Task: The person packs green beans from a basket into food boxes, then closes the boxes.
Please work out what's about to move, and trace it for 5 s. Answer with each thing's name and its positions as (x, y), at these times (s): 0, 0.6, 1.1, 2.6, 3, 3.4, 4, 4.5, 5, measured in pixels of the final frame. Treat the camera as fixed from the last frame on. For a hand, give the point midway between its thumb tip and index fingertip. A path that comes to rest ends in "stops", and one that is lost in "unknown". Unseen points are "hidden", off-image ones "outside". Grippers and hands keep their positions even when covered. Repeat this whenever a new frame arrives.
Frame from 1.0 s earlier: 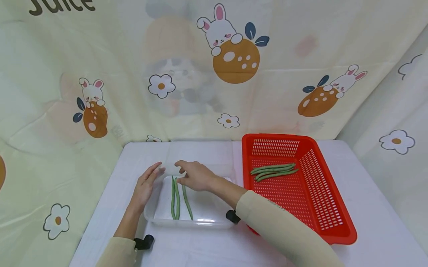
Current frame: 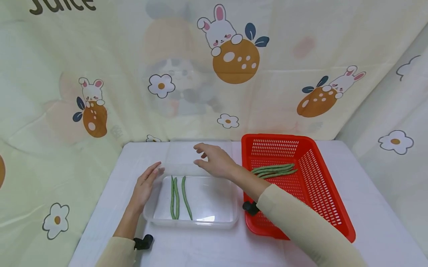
right hand: (201, 155) (216, 151) (225, 151) (249, 147) (254, 148) (257, 151) (260, 155) (262, 157) (263, 165)

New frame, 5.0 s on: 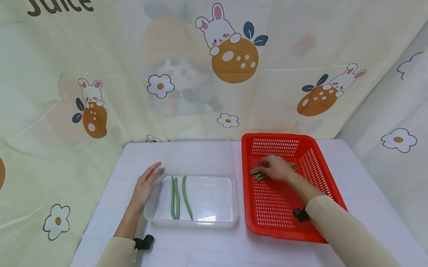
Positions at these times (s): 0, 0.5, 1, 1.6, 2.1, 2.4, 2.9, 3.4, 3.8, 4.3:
green bean: hidden (272, 167) (270, 158) (266, 153) (260, 152) (256, 152) (249, 153) (243, 152) (235, 150) (221, 155)
right hand: (263, 165) (265, 168) (265, 153) (262, 144) (256, 144) (253, 142) (246, 138) (238, 136) (231, 136) (218, 138)

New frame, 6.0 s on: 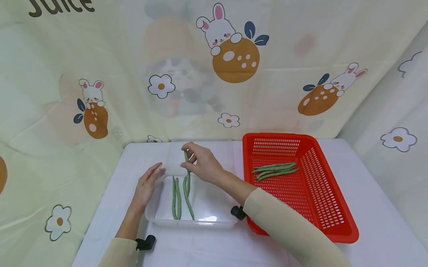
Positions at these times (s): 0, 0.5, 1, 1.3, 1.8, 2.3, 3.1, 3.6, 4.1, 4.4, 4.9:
green bean: (189, 173) (182, 179) (178, 183) (180, 189) (183, 196) stops
right hand: (189, 157) (186, 162) (183, 166) (183, 173) (187, 182) (187, 184) (182, 168) (193, 160) (202, 154) (212, 151) (220, 149)

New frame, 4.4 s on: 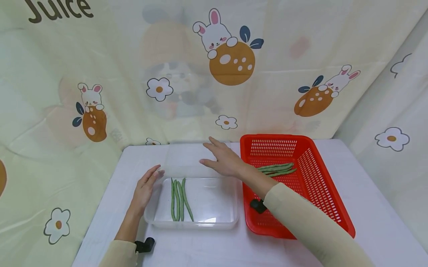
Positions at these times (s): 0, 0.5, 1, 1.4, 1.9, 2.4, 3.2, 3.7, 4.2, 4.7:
right hand: (210, 152) (218, 151) (228, 150) (235, 149) (243, 149) (246, 149) (258, 156) (260, 167) (261, 169) (261, 163)

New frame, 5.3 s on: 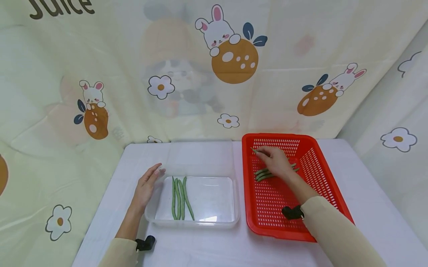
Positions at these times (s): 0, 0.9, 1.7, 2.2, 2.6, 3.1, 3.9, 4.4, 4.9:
green bean: (269, 160) (260, 155) (245, 150) (229, 152) (220, 155) (209, 161) (191, 168) (188, 176) (185, 182)
right hand: (262, 152) (261, 138) (247, 129) (232, 129) (223, 134) (211, 142) (195, 150) (192, 158) (188, 163)

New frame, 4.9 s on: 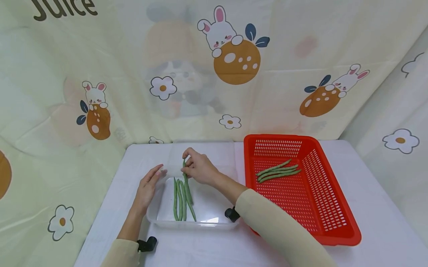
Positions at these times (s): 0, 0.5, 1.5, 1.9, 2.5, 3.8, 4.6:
green bean: (187, 182) (184, 190) (186, 195) stops
right hand: (190, 164) (189, 170) (190, 175) (186, 173) (191, 159) (221, 147) (243, 147)

